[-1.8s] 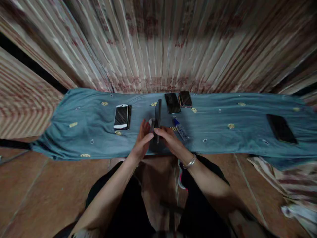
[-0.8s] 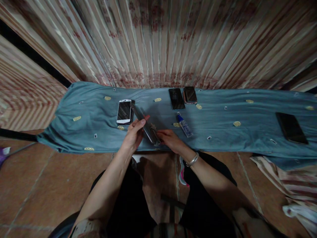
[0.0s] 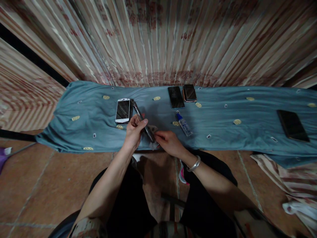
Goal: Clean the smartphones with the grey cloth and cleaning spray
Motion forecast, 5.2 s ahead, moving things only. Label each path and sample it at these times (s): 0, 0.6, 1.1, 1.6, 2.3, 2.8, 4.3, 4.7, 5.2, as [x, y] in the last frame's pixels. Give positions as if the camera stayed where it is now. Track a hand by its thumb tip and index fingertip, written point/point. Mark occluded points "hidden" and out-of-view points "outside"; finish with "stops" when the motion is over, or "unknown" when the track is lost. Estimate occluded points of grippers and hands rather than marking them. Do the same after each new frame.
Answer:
black smartphone: [143, 121] [141, 118] [153, 128] [161, 134] [157, 133] [155, 130] [148, 126] [145, 124] [142, 122]
translucent grey phone case: [143, 121] [141, 118] [153, 128] [161, 134] [157, 133] [155, 130] [148, 126] [145, 124] [142, 122]
grey cloth: [154, 133] [151, 128] [158, 120] [162, 113] [161, 116] [159, 118] [154, 123] [154, 128] [156, 132]
left hand: [148, 119]/[142, 116] [144, 116]/[148, 119] [153, 122]/[157, 125] [165, 130]/[166, 126] [157, 126]/[161, 128] [155, 123]/[158, 126] [146, 117]/[153, 121] [142, 115]/[148, 119] [139, 113]/[144, 117]
right hand: [155, 137]/[155, 144] [153, 136]/[148, 135] [157, 126]/[152, 122] [163, 118]/[157, 114] [162, 120]/[156, 118] [159, 123]/[153, 120] [156, 128]/[151, 126] [156, 132]/[151, 131] [157, 135]/[153, 135]

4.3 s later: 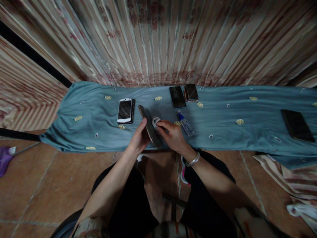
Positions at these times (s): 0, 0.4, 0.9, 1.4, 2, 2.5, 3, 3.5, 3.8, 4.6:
black smartphone: [150, 126] [147, 124] [144, 122] [146, 123] [149, 125] [152, 126] [144, 123] [147, 124] [154, 126] [163, 140]
translucent grey phone case: [150, 126] [147, 124] [144, 122] [146, 123] [149, 125] [152, 126] [144, 123] [147, 124] [154, 126] [163, 140]
grey cloth: [156, 123] [156, 128] [157, 132] [155, 131] [155, 127] [158, 124] [156, 129] [154, 130] [159, 125] [164, 115]
left hand: [148, 117]/[154, 121] [143, 115]/[149, 119] [140, 113]/[146, 117] [143, 114]/[149, 118] [149, 117]/[155, 122] [152, 119]/[156, 123] [141, 113]/[148, 117] [146, 115]/[152, 119] [155, 122]/[157, 120] [169, 137]/[168, 126]
right hand: [157, 128]/[153, 126] [157, 132]/[153, 131] [158, 135]/[155, 135] [157, 136]/[152, 134] [158, 132]/[152, 130] [159, 128]/[155, 127] [158, 134]/[153, 133] [157, 136]/[152, 134] [159, 129]/[155, 126] [169, 121]/[160, 114]

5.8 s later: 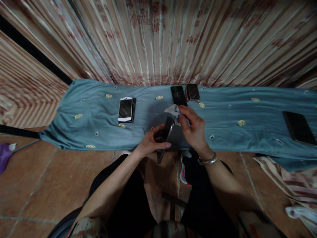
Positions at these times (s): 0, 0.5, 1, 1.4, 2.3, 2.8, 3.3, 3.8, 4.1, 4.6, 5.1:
black smartphone: [166, 136] [166, 137] [163, 137] [156, 133] [136, 123] [136, 121] [138, 121] [144, 125] [150, 130] [153, 134] [154, 131]
translucent grey phone case: [166, 136] [166, 137] [163, 137] [156, 133] [136, 123] [136, 121] [138, 121] [144, 125] [150, 130] [153, 134] [154, 131]
grey cloth: [173, 110] [167, 114] [166, 124] [163, 131] [153, 147] [152, 146] [153, 144] [155, 135] [157, 130] [165, 130] [168, 132]
left hand: [172, 145]/[171, 128] [172, 147]/[172, 128] [167, 141]/[158, 114] [157, 130]/[159, 122] [140, 120]/[134, 112] [148, 123]/[130, 107] [149, 122]/[133, 109] [153, 123]/[144, 118] [155, 124]/[153, 122] [163, 136]/[151, 118] [162, 138]/[148, 115]
right hand: [180, 116]/[173, 110] [173, 119]/[168, 117] [166, 124]/[164, 123] [161, 130]/[160, 129] [151, 140]/[151, 139] [151, 140]/[151, 140] [154, 141]/[151, 142] [153, 131]/[151, 130] [157, 125]/[157, 124] [162, 121]/[161, 119] [162, 123]/[160, 123]

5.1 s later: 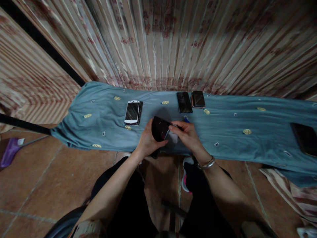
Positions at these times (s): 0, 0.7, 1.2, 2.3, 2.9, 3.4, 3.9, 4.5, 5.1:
black smartphone: [159, 134] [160, 138] [158, 133] [158, 135] [159, 141] [157, 148] [150, 142] [139, 133] [151, 139]
translucent grey phone case: [159, 134] [160, 138] [158, 133] [158, 135] [159, 141] [157, 148] [150, 142] [139, 133] [151, 139]
grey cloth: [173, 136] [175, 137] [171, 138] [170, 132] [172, 128] [173, 126] [165, 145] [159, 153] [169, 126]
left hand: [167, 141]/[154, 118] [169, 142]/[158, 121] [167, 137]/[154, 118] [159, 127]/[157, 121] [160, 132]/[157, 124] [159, 137]/[157, 128] [150, 128]/[147, 123] [136, 120]/[139, 122] [142, 123]/[160, 129]
right hand: [168, 127]/[166, 126] [170, 125]/[168, 126] [164, 131]/[166, 132] [165, 135]/[170, 138] [168, 131]/[165, 116] [165, 127]/[165, 128] [155, 127]/[157, 135] [147, 145]/[151, 150] [162, 126]/[160, 121]

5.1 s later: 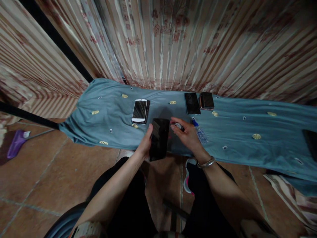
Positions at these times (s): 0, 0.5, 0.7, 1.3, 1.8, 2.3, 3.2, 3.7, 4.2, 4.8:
black smartphone: [159, 139] [164, 142] [164, 143] [166, 143] [165, 146] [168, 146] [188, 135] [194, 131] [190, 130] [182, 135]
translucent grey phone case: [159, 139] [168, 142] [169, 142] [169, 143] [166, 146] [171, 146] [175, 146] [179, 132] [174, 129] [174, 129]
grey cloth: [178, 126] [178, 129] [180, 129] [184, 126] [180, 130] [181, 129] [201, 135] [209, 131] [205, 134] [200, 129]
left hand: [151, 122]/[168, 128] [158, 125]/[172, 135] [159, 125]/[172, 134] [161, 125]/[174, 132] [163, 124]/[172, 125] [162, 120]/[168, 127] [160, 113]/[156, 125] [168, 107]/[167, 114] [159, 105]/[158, 102] [172, 126]/[189, 130]
right hand: [171, 126]/[169, 121] [172, 128]/[169, 125] [173, 127]/[171, 127] [172, 129]/[174, 129] [169, 133]/[171, 135] [169, 131]/[172, 133] [192, 119]/[192, 122] [204, 113]/[204, 117] [200, 113]/[200, 118] [192, 117]/[193, 122]

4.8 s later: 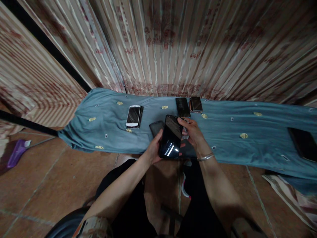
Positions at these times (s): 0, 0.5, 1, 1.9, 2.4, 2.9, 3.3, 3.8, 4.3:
black smartphone: [171, 137] [167, 138] [164, 138] [155, 132] [151, 129] [150, 127] [155, 131] [162, 136] [165, 138]
grey cloth: [185, 131] [183, 123] [164, 119] [149, 133] [144, 143] [154, 136] [160, 129] [170, 122] [166, 121]
left hand: [162, 129]/[177, 133] [159, 131]/[173, 134] [158, 131]/[169, 132] unknown
right hand: [176, 120]/[180, 125] [186, 118]/[181, 112] [164, 123]/[161, 116] [156, 141]/[146, 135] [151, 150]/[140, 145] [159, 143]/[149, 138] [165, 135]/[157, 130] [173, 126]/[166, 121] [170, 127]/[162, 121]

